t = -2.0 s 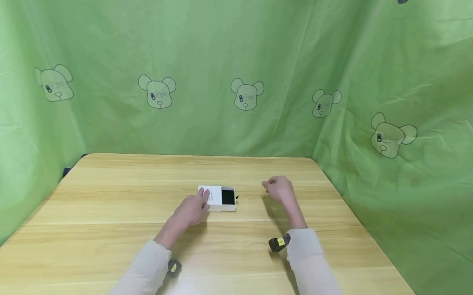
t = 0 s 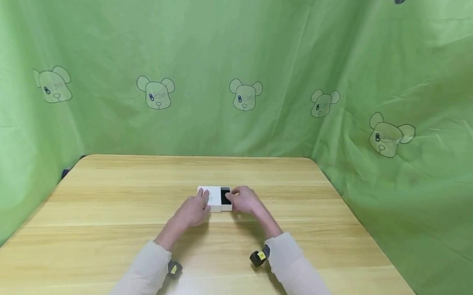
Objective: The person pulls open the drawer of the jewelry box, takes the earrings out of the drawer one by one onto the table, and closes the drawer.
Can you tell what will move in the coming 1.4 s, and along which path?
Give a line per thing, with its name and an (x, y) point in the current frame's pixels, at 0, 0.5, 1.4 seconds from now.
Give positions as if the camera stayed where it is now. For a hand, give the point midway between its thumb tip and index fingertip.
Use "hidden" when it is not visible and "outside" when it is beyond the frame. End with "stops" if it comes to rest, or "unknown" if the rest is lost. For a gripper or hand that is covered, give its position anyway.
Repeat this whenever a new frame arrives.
right hand: (240, 193) (238, 194) (231, 200)

